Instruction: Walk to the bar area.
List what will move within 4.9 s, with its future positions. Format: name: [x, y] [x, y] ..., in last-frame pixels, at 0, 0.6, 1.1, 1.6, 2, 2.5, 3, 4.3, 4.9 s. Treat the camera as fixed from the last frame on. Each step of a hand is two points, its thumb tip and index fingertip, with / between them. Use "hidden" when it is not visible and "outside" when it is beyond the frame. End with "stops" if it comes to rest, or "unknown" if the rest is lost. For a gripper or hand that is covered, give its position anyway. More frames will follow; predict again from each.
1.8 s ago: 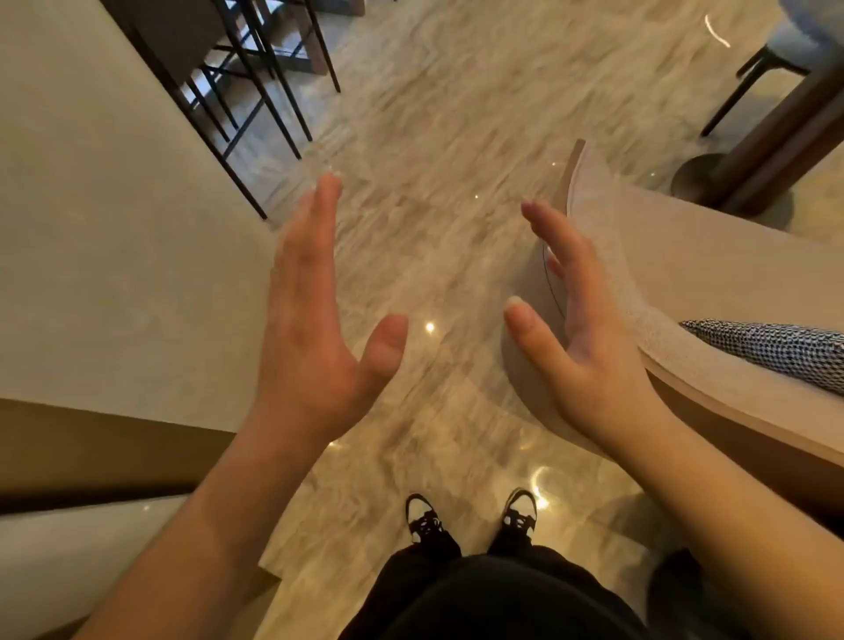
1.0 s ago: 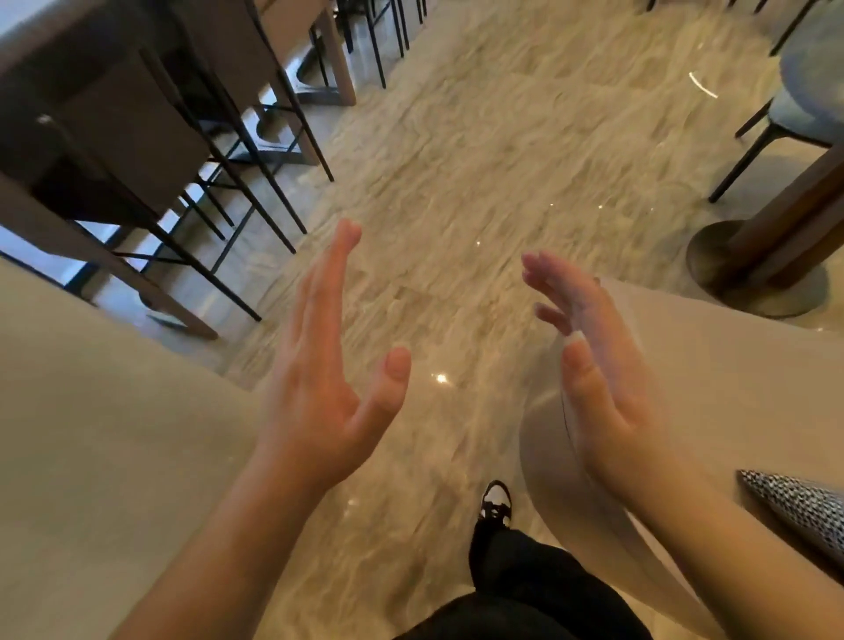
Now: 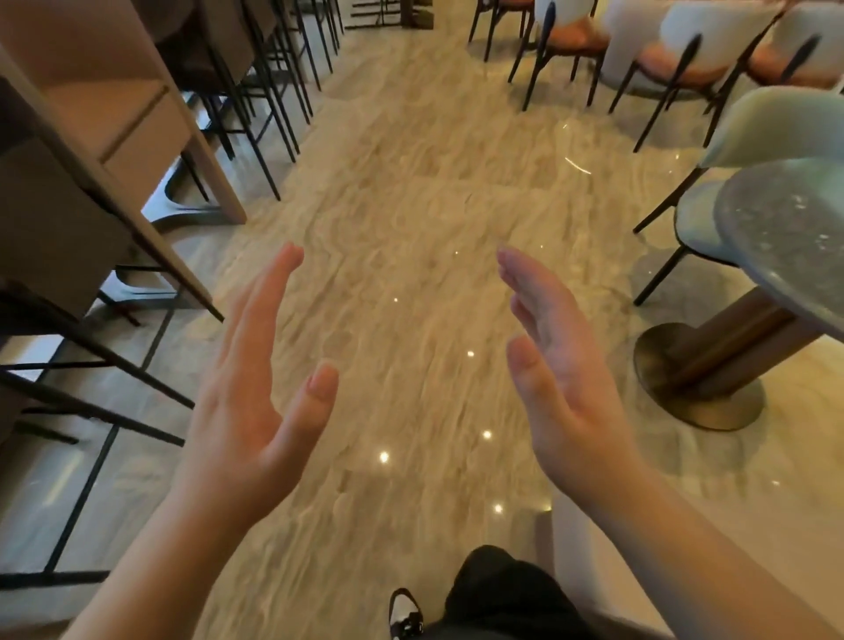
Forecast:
left hand: [326, 356]/[296, 244] [441, 18]/outside outside outside outside outside outside outside outside
right hand: [510, 328]/[500, 259] [507, 39]/[503, 24] outside outside outside outside outside outside outside

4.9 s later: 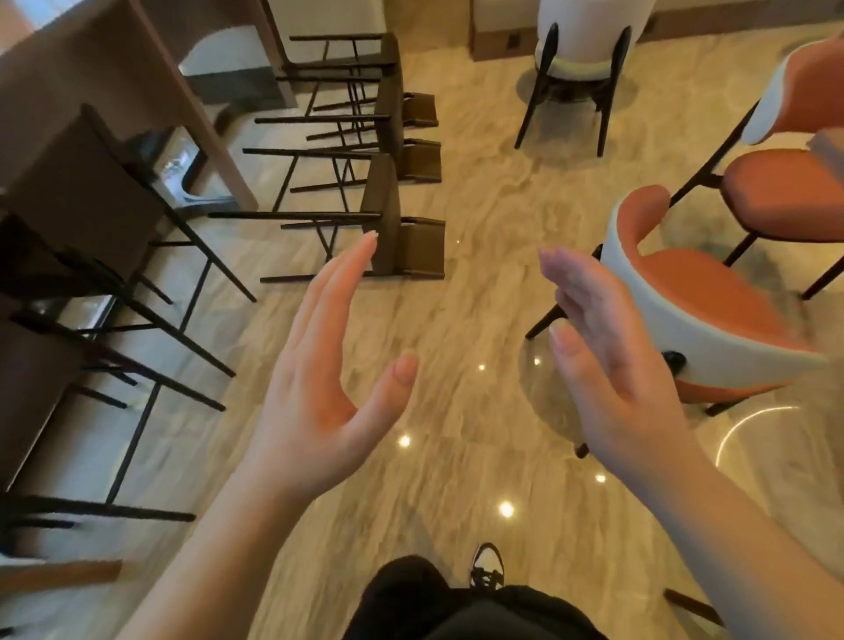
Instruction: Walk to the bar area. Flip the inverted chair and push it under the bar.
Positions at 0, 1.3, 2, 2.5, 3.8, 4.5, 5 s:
left hand: [413, 343]/[369, 245] outside outside outside [436, 191]/[416, 188] [442, 248]/[425, 246] [442, 258]/[428, 253]
right hand: [551, 322]/[544, 257] outside outside outside [431, 184]/[419, 185] [445, 239]/[430, 240] [443, 242]/[430, 243]

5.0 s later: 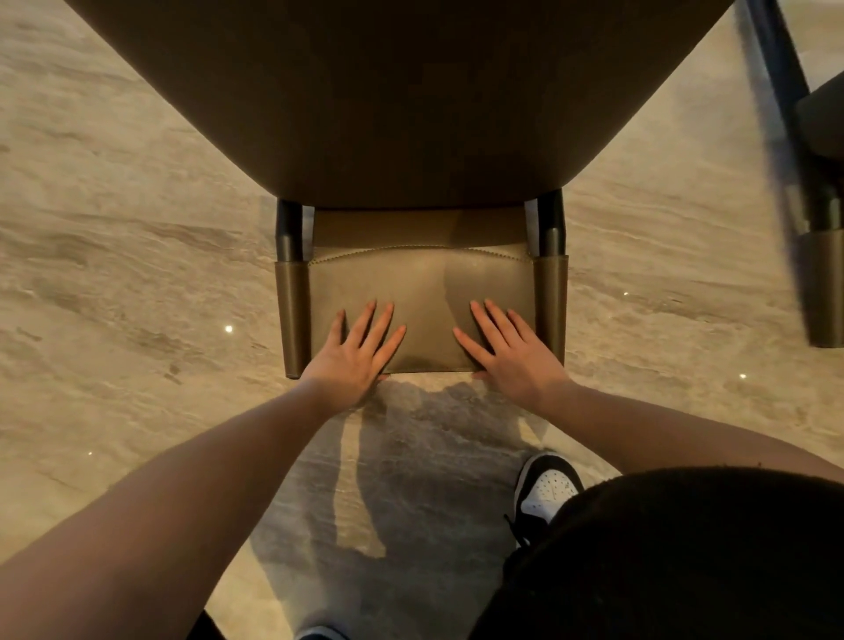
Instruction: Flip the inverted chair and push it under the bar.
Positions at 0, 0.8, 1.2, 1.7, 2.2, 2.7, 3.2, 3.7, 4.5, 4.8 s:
brown bar stool with black legs: [419, 95] [419, 95] [419, 95] outside hidden hidden hidden hidden hidden hidden
left hand: [386, 369]/[396, 317] [372, 364]/[406, 318] [361, 365]/[395, 311] [268, 294]/[376, 142] unknown
right hand: [475, 371]/[461, 323] [469, 380]/[452, 308] [464, 365]/[443, 303] [601, 237]/[511, 98] unknown

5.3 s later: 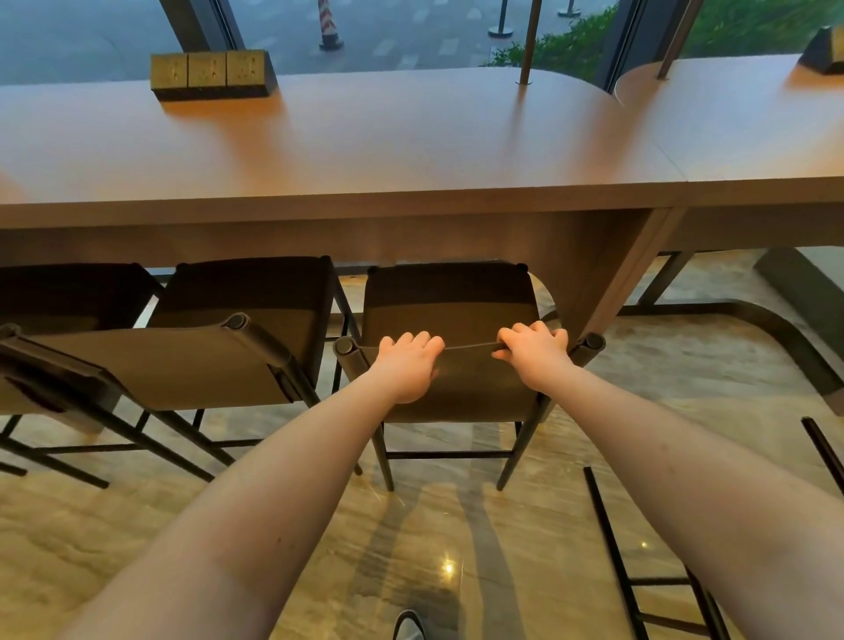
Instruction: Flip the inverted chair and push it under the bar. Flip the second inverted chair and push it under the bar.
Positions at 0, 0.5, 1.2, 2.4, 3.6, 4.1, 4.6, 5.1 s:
brown bar stool with black legs: [452, 337] [453, 333] [454, 336] [447, 320] [571, 569] stops
left hand: [432, 367]/[438, 346] [423, 371]/[444, 335] [371, 358]/[367, 354] [390, 334]/[381, 306] outside unknown
right hand: [496, 353]/[499, 344] [512, 358]/[494, 332] [556, 353]/[548, 357] [525, 341]/[523, 315] outside unknown

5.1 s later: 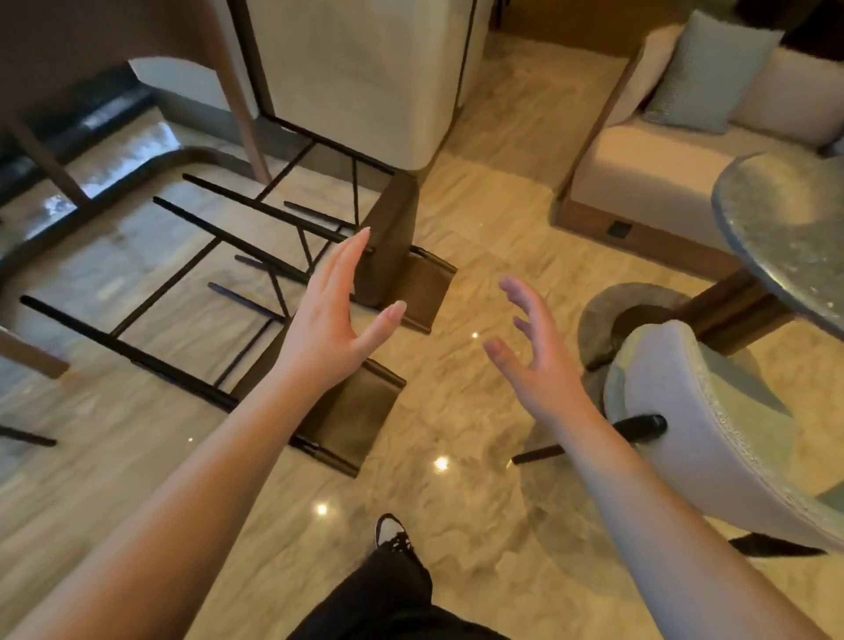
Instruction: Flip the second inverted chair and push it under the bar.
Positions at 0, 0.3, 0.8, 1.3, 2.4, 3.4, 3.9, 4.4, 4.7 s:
brown bar stool with black legs: [270, 369] [270, 369] [270, 369] [270, 369] [270, 369] [310, 377] [272, 333] [202, 260] [144, 217]
left hand: [403, 299]/[366, 228] [349, 240]/[299, 184] [310, 259]/[238, 233] [335, 350]/[285, 333] [373, 435]/[349, 418] [372, 439]/[355, 419] [339, 420]/[327, 392] [258, 363]/[261, 335] [191, 309]/[200, 284]
right hand: [485, 329]/[501, 275] [418, 251]/[423, 208] [338, 230]/[321, 196] [342, 322]/[325, 299] [384, 428]/[358, 412] [391, 412]/[362, 403] [369, 375]/[340, 376] [320, 305]/[286, 310] [251, 252]/[229, 263]

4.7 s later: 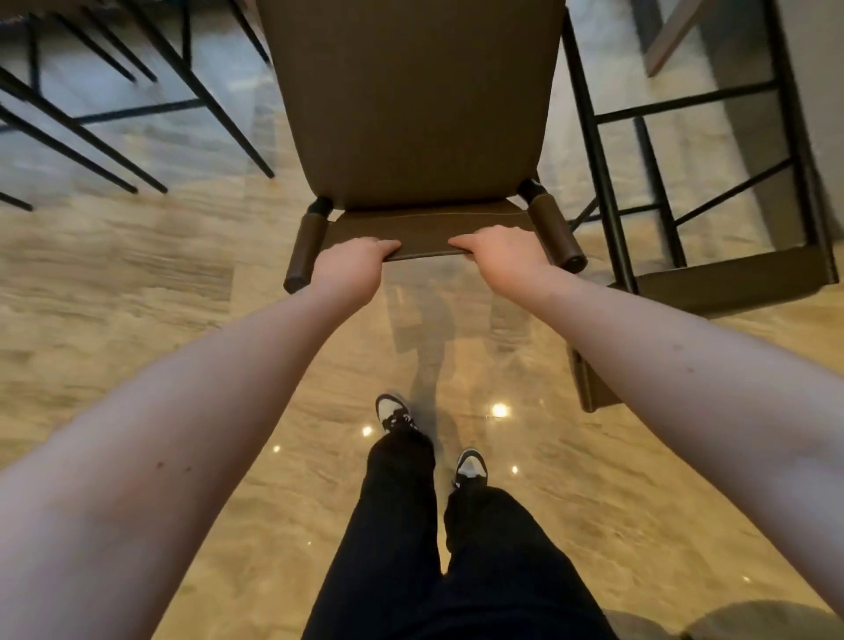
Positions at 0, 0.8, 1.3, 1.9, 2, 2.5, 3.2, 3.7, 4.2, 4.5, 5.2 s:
brown bar stool with black legs: [415, 99] outside outside outside outside outside outside outside outside outside outside
left hand: [354, 264]/[397, 233] outside outside outside outside outside outside outside outside outside outside
right hand: [481, 248]/[450, 233] outside outside outside outside outside outside outside outside outside outside

